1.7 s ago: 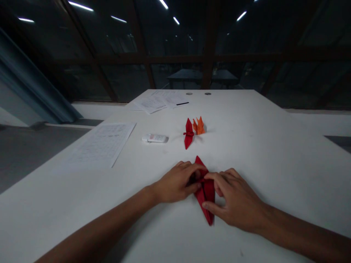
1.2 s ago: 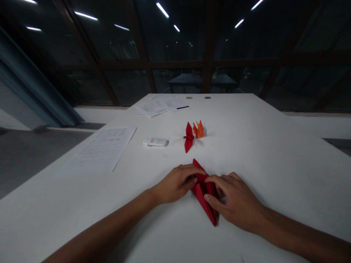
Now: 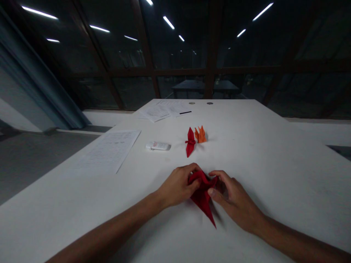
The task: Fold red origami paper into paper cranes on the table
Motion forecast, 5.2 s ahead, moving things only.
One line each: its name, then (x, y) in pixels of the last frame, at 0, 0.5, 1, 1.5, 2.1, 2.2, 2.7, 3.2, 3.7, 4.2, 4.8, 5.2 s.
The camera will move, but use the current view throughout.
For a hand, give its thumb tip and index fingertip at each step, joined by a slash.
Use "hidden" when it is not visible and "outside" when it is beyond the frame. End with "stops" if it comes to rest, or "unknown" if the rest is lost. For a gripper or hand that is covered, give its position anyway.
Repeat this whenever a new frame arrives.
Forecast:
red origami paper crane: (204, 193) (205, 190) (205, 188) (199, 186) (199, 188) (199, 188) (197, 193) (200, 192) (199, 197) (199, 198) stops
left hand: (198, 182)/(203, 179) (203, 174)/(200, 169) (200, 167)/(198, 175) (196, 170)/(193, 175) (197, 186)/(197, 159) (196, 184)/(197, 159) (196, 185)/(196, 167) (195, 187)/(197, 176) (193, 196)/(200, 185) (195, 195)/(199, 199) (199, 208)/(200, 202) (197, 201)/(201, 199)
right hand: (208, 190)/(209, 177) (215, 188)/(210, 181) (217, 192)/(208, 179) (204, 203)/(202, 191) (207, 204)/(204, 199) (206, 202)/(206, 200) (205, 197)/(207, 189) (205, 200)/(209, 197) (212, 197)/(204, 189) (212, 199)/(205, 202) (207, 206)/(205, 205) (207, 201)/(204, 199)

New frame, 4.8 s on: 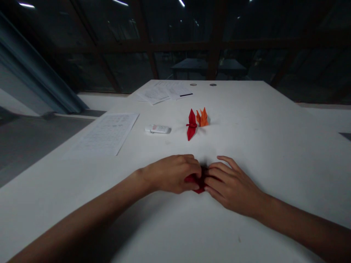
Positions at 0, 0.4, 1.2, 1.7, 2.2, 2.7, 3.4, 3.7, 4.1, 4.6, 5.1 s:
red origami paper crane: (201, 180) (201, 181) (202, 179) (205, 176) (207, 166) (205, 169) stops
left hand: (200, 189)/(200, 184) (197, 182)/(201, 180) (198, 186)/(199, 176) (201, 180)/(200, 177) (203, 174)/(206, 175) (197, 181)/(202, 174) (201, 184)/(199, 179) (203, 180)/(198, 176) (202, 176)/(202, 156) (200, 174)/(199, 171) (201, 174)/(200, 168)
right hand: (207, 187)/(205, 186) (207, 183)/(204, 180) (208, 182)/(206, 179) (212, 179)/(209, 175) (218, 175)/(216, 171) (213, 180)/(210, 181) (212, 179)/(208, 181) (209, 176)/(208, 178) (209, 172)/(202, 160) (207, 173)/(203, 171) (206, 173)/(204, 167)

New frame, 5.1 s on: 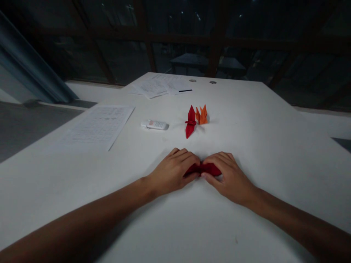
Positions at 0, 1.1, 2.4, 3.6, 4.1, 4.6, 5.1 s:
red origami paper crane: (201, 169) (201, 169) (211, 151) (210, 155) (207, 159) (205, 159) (208, 162)
left hand: (199, 174)/(199, 168) (199, 176)/(200, 173) (214, 163)/(207, 164) (211, 160)/(201, 163) (206, 157)/(198, 149) (201, 157)/(201, 147) (202, 164)/(206, 153)
right hand: (205, 172)/(203, 166) (204, 179)/(202, 174) (217, 156)/(221, 154) (213, 163)/(213, 161) (212, 160)/(215, 158) (212, 163)/(209, 153) (217, 164)/(210, 153)

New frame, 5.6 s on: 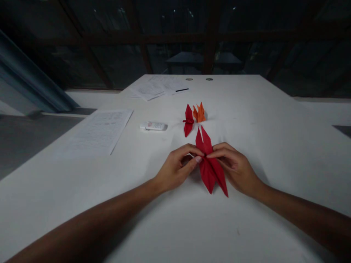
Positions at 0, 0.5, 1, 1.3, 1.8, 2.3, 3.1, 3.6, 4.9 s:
red origami paper crane: (208, 161) (206, 162) (201, 161) (203, 164) (202, 165) (208, 162) (207, 148) (204, 155) (208, 151)
left hand: (202, 160)/(205, 157) (205, 166)/(202, 164) (204, 157)/(198, 149) (204, 156)/(199, 143) (202, 155)/(202, 154) (204, 165)/(206, 158) (202, 163)/(204, 162) (202, 157)/(196, 158) (203, 161)/(198, 155)
right hand: (214, 159)/(207, 158) (210, 162)/(209, 160) (208, 163)/(208, 160) (207, 161)/(214, 155) (208, 163)/(205, 155) (213, 164)/(207, 160) (211, 159)/(215, 155) (209, 160)/(205, 147) (210, 158)/(211, 155)

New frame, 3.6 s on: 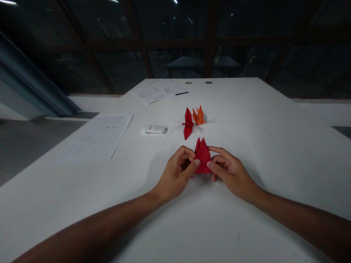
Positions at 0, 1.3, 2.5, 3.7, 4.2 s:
red origami paper crane: (202, 158) (206, 153) (205, 157) (206, 164) (205, 164)
left hand: (200, 160)/(195, 161) (201, 164)/(197, 158) (203, 165)/(198, 152) (205, 167)/(200, 143) (206, 167)/(200, 145)
right hand: (207, 163)/(204, 150) (209, 161)/(209, 158) (206, 166)/(203, 168) (219, 156)/(215, 158) (217, 157)/(213, 153)

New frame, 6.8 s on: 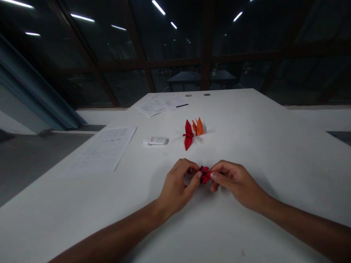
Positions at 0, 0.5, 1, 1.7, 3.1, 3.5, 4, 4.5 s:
red origami paper crane: (205, 175) (194, 163) (198, 157) (199, 156) (200, 164) (203, 167) (203, 168) (206, 177)
left hand: (199, 174)/(200, 174) (181, 156)/(182, 161) (179, 157)/(178, 162) (179, 156)/(179, 161) (185, 158)/(183, 164) (187, 160)/(185, 164) (189, 163)/(186, 152) (198, 174)/(203, 166)
right hand: (210, 174)/(211, 179) (216, 162)/(216, 167) (222, 158)/(224, 162) (224, 157)/(227, 162) (210, 164)/(210, 160) (207, 167)/(207, 159) (210, 168)/(209, 160) (212, 178)/(207, 167)

